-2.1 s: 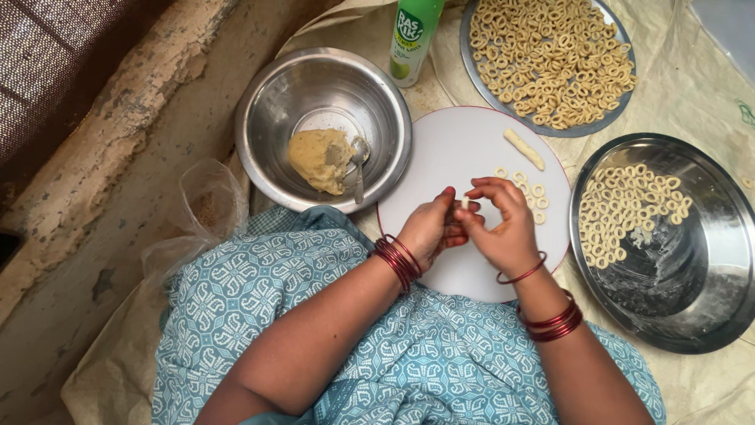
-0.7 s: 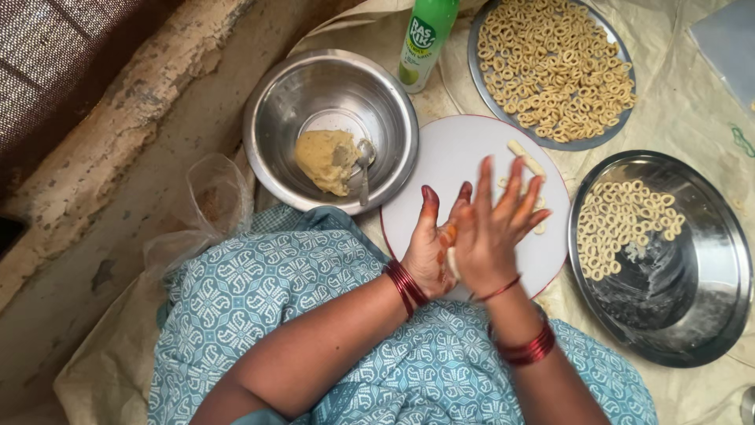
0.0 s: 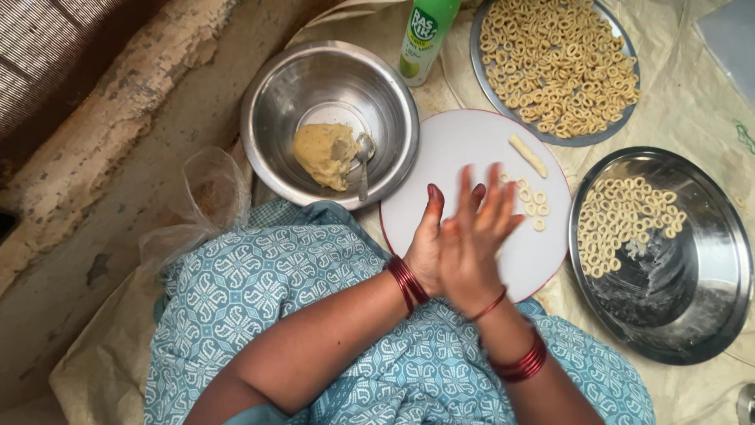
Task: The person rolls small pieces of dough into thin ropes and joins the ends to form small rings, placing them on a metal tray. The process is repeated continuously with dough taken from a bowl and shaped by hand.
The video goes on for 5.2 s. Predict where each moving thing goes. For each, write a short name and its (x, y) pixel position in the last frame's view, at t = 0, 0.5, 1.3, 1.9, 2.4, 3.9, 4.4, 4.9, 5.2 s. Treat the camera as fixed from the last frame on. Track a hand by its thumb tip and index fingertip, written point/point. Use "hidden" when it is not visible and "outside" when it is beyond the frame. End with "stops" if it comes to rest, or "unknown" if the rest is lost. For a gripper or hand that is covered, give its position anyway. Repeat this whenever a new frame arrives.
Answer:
small dough piece (rope/ring): (458, 259) (463, 258) (467, 249) (517, 199) (518, 213) (519, 205) (567, 205) (556, 216) (551, 225)
left hand: (425, 186)/(490, 182) (427, 182)/(507, 192) (420, 172)/(498, 186) (483, 203)/(485, 186) (493, 213)/(502, 200) (477, 191)/(494, 194) (462, 183)/(475, 186) stops
right hand: (453, 214)/(470, 164) (491, 205)/(516, 159) (475, 231)/(478, 215) (535, 198)/(530, 188) (524, 207)/(522, 198) (514, 208)/(534, 175) (565, 204)/(587, 190) (565, 220)/(574, 202) (571, 220)/(577, 204)

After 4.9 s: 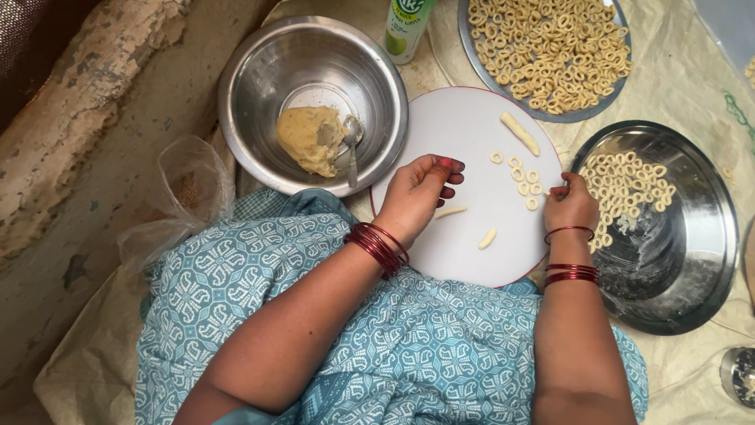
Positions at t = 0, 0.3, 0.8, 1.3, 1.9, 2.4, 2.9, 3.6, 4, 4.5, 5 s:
small dough piece (rope/ring): (451, 211) (451, 211) (451, 211) (435, 182) (467, 184) (436, 180) (429, 200) (418, 222) hidden hidden hidden
left hand: (448, 163)/(462, 172) (446, 161)/(463, 172) (440, 162)/(455, 171) (447, 186)/(444, 169) (449, 182)/(444, 169) (407, 140)/(443, 160) (378, 145)/(457, 146) (370, 143)/(466, 135) (410, 170)/(493, 162) (404, 180)/(454, 161) (403, 179)/(460, 175)
right hand: (555, 197)/(563, 179) (561, 197)/(566, 180) (460, 214)/(455, 203) (448, 197)/(449, 172) (457, 194)/(467, 159) (489, 173)/(489, 159) (441, 203)/(446, 193) (428, 233)/(445, 217) (444, 201)/(456, 150) (407, 222)/(417, 168) (427, 207)/(443, 157)

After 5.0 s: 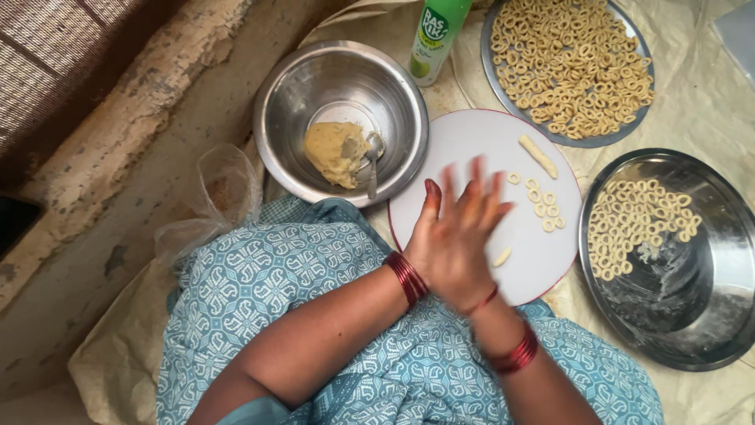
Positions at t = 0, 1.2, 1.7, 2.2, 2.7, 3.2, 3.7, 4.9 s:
small dough piece (rope/ring): hidden (470, 249) (470, 250) (470, 251) (478, 230) (506, 188) (501, 199) (495, 200)
left hand: (428, 192)/(483, 192) (426, 187)/(496, 191) (431, 186)/(500, 192) (434, 185)/(517, 221) (451, 176)/(517, 206) (474, 186)/(482, 173) (483, 190)/(489, 178) (482, 204)/(481, 195)
right hand: (452, 220)/(470, 173) (495, 195)/(529, 153) (471, 201)/(501, 154) (513, 184)/(539, 148) (495, 217)/(492, 209) (534, 190)/(529, 184) (522, 194)/(519, 188) (501, 209)/(507, 181)

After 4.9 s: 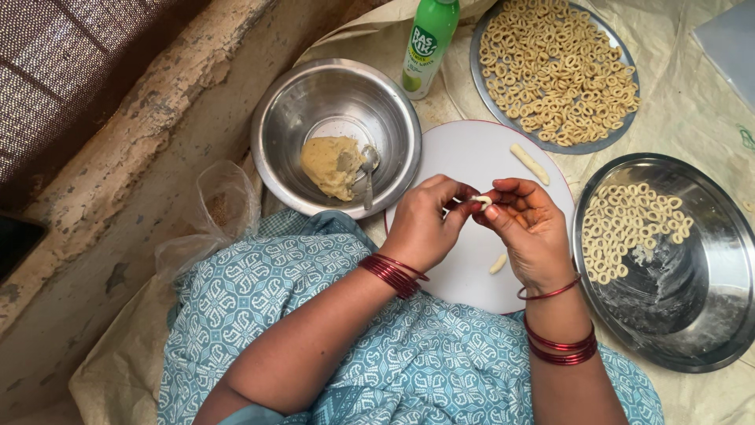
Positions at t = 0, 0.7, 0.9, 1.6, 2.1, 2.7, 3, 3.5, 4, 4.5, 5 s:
small dough piece (rope/ring): (481, 201) (486, 203) (484, 204) (479, 197) (594, 223) (571, 214) (558, 212) stops
left hand: (473, 206)/(472, 197) (485, 209)/(480, 205) (460, 180)/(477, 195) (475, 205)/(473, 207) (459, 248)/(452, 229) (428, 297)/(436, 283) (447, 344)/(440, 340) (448, 309)/(444, 299) (416, 314)/(411, 312) (411, 319)/(413, 316) (427, 321)/(426, 298)
right hand: (493, 211)/(498, 184) (491, 211)/(506, 176) (497, 205)/(508, 173) (489, 206)/(500, 178) (600, 230)/(619, 210) (568, 222)/(572, 210) (466, 241)/(460, 231) (422, 329)/(421, 314) (441, 251)/(434, 246) (415, 260)/(422, 261) (463, 232)/(451, 231)

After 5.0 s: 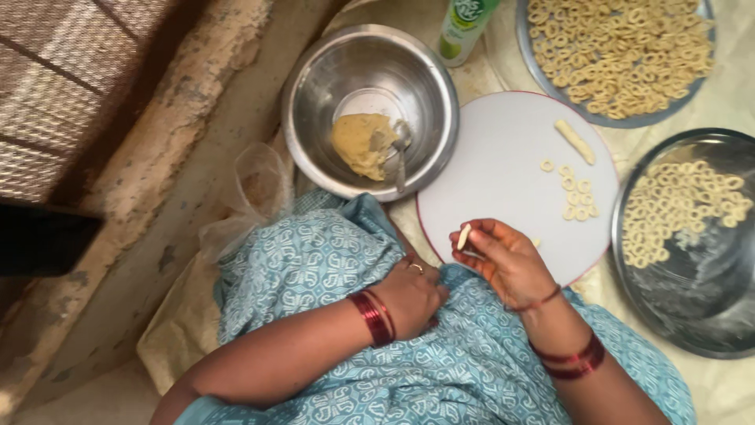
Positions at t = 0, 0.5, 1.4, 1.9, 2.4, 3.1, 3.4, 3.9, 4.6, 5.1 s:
short dough stub: (462, 237) (477, 266) (469, 265) (474, 267) (472, 253) (478, 267) (477, 268) (473, 263) (467, 269) (479, 261)
left hand: (434, 323)/(435, 298) (448, 285)/(451, 264) (457, 277)/(460, 262) (458, 276)/(460, 265) (459, 257)/(456, 248) (462, 268)/(462, 264) (462, 267)/(463, 263) (458, 256)/(459, 257) (455, 260)/(462, 267) (420, 212)/(418, 210)
right hand: (478, 234)/(466, 230) (495, 267)/(483, 248) (475, 276)/(476, 260) (499, 270)/(497, 259) (466, 275)/(474, 254) (477, 274)/(477, 261) (515, 254)/(504, 248) (473, 276)/(478, 248) (481, 258)/(463, 254) (485, 249)/(472, 242)

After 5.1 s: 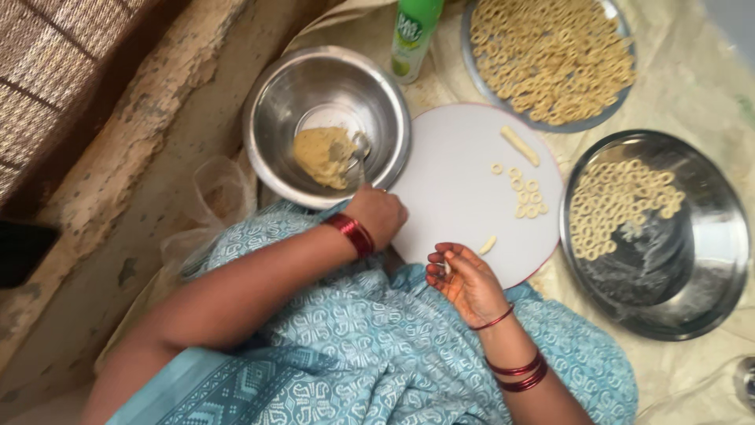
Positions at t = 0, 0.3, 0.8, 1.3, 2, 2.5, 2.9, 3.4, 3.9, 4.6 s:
short dough stub: (447, 267) hidden hidden hidden hidden (451, 248) (477, 244) (513, 238) (421, 268) hidden
left hand: (389, 224)/(388, 223) (389, 215)/(391, 214) (388, 210)/(384, 207) (390, 216)/(385, 203) (386, 231)/(381, 223) (376, 231)/(379, 222) (382, 227)/(382, 215) (407, 227)/(407, 218) (400, 206)/(404, 199) (397, 209)/(399, 203)
right hand: (451, 254)/(439, 249) (449, 255)/(440, 247) (448, 253)/(440, 246) (429, 256)/(421, 252) (447, 242)/(451, 225) (461, 258)/(462, 229) (460, 248)/(464, 223) (519, 251)/(526, 226) (435, 272)/(427, 262) (413, 280)/(406, 271)

